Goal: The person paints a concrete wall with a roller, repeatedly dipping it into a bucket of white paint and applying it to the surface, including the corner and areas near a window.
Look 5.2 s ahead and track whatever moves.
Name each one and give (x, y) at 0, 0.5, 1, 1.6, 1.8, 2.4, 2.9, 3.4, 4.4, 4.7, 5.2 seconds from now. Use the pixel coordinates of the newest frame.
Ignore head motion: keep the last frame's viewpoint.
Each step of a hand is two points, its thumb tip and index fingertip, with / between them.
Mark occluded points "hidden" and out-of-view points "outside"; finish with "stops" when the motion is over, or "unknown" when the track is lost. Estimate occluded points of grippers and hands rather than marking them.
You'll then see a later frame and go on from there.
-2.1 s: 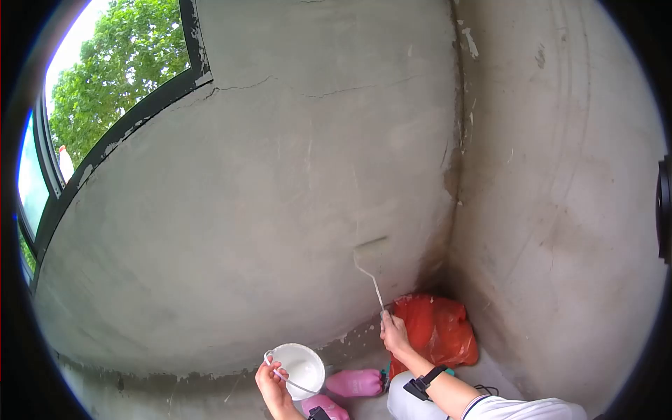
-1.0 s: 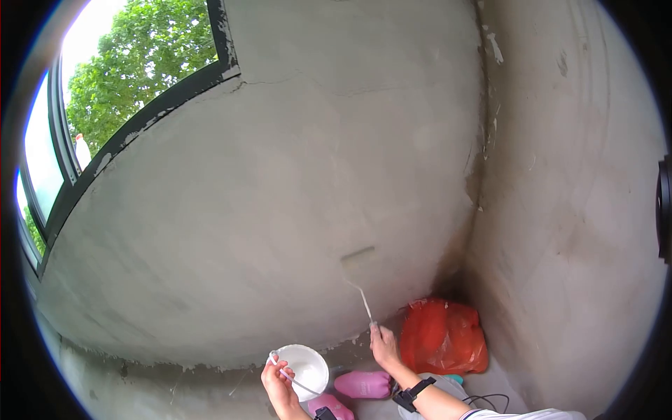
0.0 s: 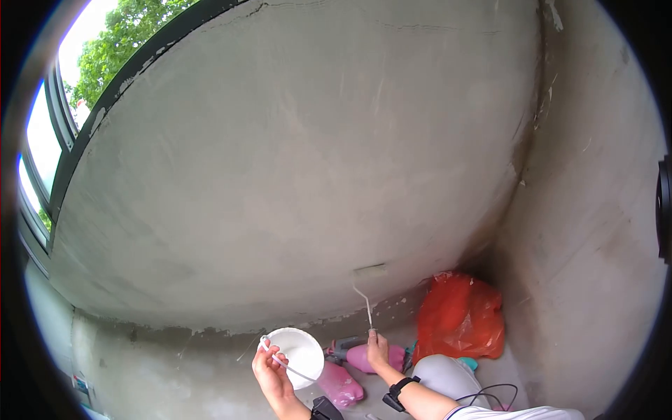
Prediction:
small paint roller with blue handle: (368, 299) (337, 240) (326, 242) (368, 310) (370, 297) (368, 162) (377, 238) (270, 38) (408, 131) (415, 237) (416, 290)
white plastic paint bucket: (293, 358) (294, 357) (277, 369) (270, 385) (278, 377) (278, 379) (279, 373) (289, 374) (282, 378) (278, 376) (278, 382)
left hand: (266, 350)/(267, 340) (262, 357)/(263, 346) (242, 366)/(244, 358) (233, 375)/(237, 367) (238, 374)/(243, 365) (243, 366)/(247, 360) (246, 366)/(251, 357) (254, 360)/(260, 354) (251, 368)/(256, 359) (250, 369)/(254, 360) (241, 383)/(248, 375)
right hand: (372, 331)/(368, 340) (355, 285)/(356, 294) (338, 289)/(339, 297) (375, 331)/(375, 346) (378, 326)/(378, 341) (378, 130)/(370, 174) (390, 286)/(383, 307) (337, 127)/(343, 192) (440, 200)/(435, 231) (428, 283)/(423, 303) (427, 309)/(426, 328)

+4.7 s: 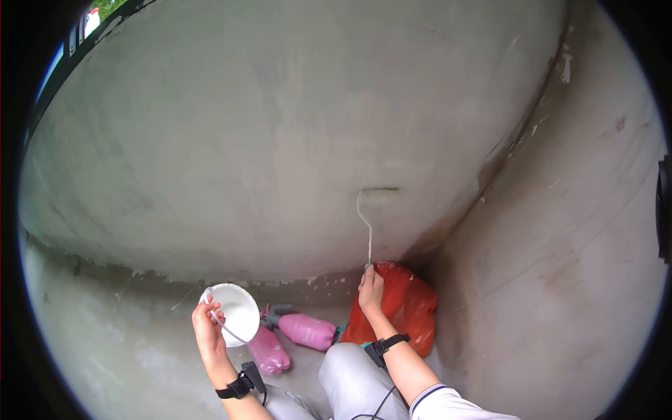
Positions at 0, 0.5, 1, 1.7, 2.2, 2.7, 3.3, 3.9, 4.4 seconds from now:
small paint roller with blue handle: (371, 228) (356, 277) (353, 207) (340, 242) (329, 251) (268, 155) (309, 197) (304, 233) (300, 258)
white plastic paint bucket: (230, 315) (229, 320) (225, 338) (239, 330) (220, 339) (233, 330) (221, 335) (227, 324) (228, 335)
left hand: (207, 303)/(211, 296) (197, 313)/(203, 309) (194, 322)/(201, 320) (205, 323)/(214, 321) (201, 323)/(205, 323) (202, 317)/(209, 316) (196, 330)/(201, 326) (198, 324)/(206, 320) (198, 333)/(204, 328)
right hand: (371, 266)/(363, 282) (362, 296)/(357, 312) (362, 241)/(358, 254) (343, 271)/(337, 286) (337, 279)/(333, 287) (275, 200)/(273, 214) (306, 232)/(300, 247) (297, 262)/(287, 274) (300, 283)/(291, 295)

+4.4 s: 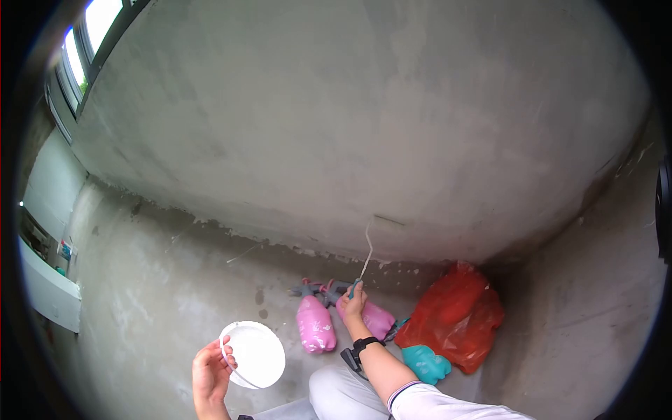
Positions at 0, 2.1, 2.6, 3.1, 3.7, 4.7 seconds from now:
small paint roller with blue handle: (371, 250) hidden hidden hidden (604, 247) (643, 242)
white plastic paint bucket: (253, 354) hidden (284, 312) (288, 302) (289, 325) (277, 334)

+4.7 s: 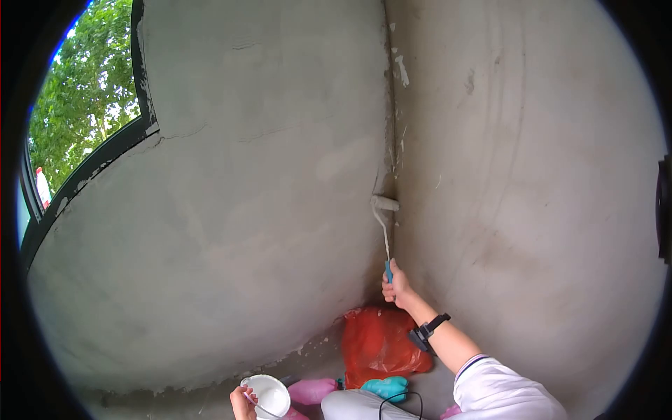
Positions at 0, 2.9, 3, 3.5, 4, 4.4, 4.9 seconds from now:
small paint roller with blue handle: (385, 231) (501, 186) (511, 211) (582, 403) hidden hidden hidden
right hand: (393, 258)/(387, 280) (601, 266)/(604, 279) (599, 304)/(603, 291) unknown

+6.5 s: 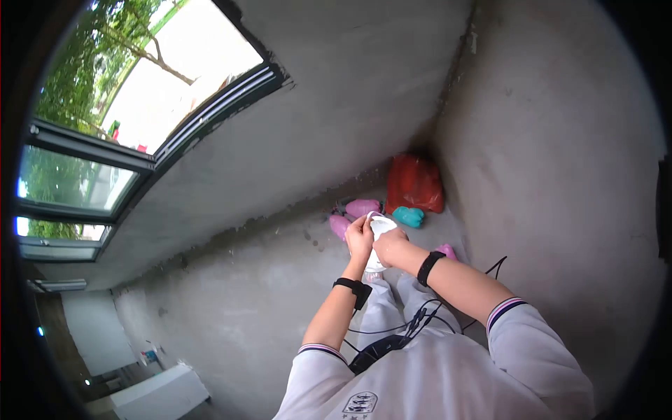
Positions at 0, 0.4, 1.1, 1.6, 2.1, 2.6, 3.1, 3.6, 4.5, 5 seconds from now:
small paint roller with blue handle: (382, 248) (368, 246) (354, 246) (317, 245) (303, 253) (345, 261) (342, 253) (354, 253) (472, 82) (458, 74)
white plastic paint bucket: (379, 237) (344, 259) (309, 232) (283, 238) (264, 238) (308, 243) (295, 239) (310, 247) (294, 192) (303, 184)
left hand: (368, 219)/(369, 218) (349, 232)/(353, 228) (326, 236)/(328, 224) (312, 239)/(315, 226) (300, 235)/(299, 220) (298, 230)/(305, 223) (290, 223)/(307, 220) (283, 220)/(300, 220) (267, 181)/(276, 181) (257, 183)/(268, 180)
right hand: (390, 259)/(387, 253) (378, 249)/(383, 246) (364, 263)/(371, 259) (345, 272)/(347, 262) (330, 277)/(331, 263) (370, 275)/(375, 271) (361, 274)/(377, 275) (384, 289)/(401, 287) (481, 133)/(481, 145) (466, 109)/(457, 118)

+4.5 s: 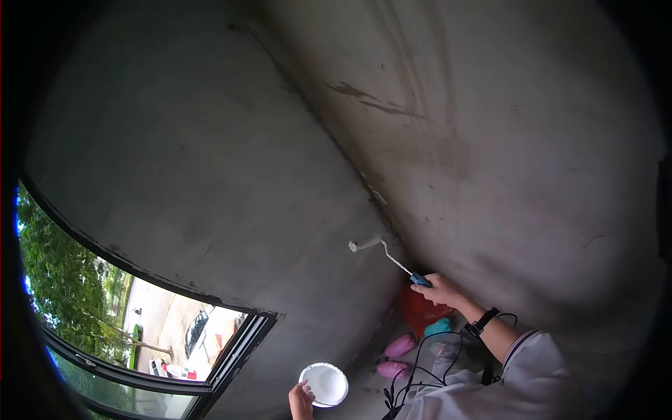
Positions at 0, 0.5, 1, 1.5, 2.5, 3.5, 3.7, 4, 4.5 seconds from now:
small paint roller with blue handle: (387, 255) (379, 247) (380, 228) (387, 235) (390, 240) (377, 242) (388, 248) (389, 245) (381, 231)
white plastic paint bucket: (323, 385) (324, 382) (328, 392) (338, 387) (344, 392) (340, 395) (341, 398) (339, 391) (341, 380)
left hand: (302, 387)/(308, 384) (295, 395)/(301, 389) (305, 395)/(312, 393) (315, 394)/(319, 391) (319, 398)/(325, 395) (319, 404)/(326, 402) (323, 404)/(330, 402) (320, 400)/(327, 398) (319, 389)/(326, 386)
right hand: (415, 288)/(422, 292) (400, 271)/(398, 281) (402, 246)/(406, 260) (409, 250)/(413, 260) (409, 255)/(412, 266) (396, 260)/(397, 270) (405, 264)/(406, 273) (408, 260)/(411, 269) (402, 248)/(407, 259)

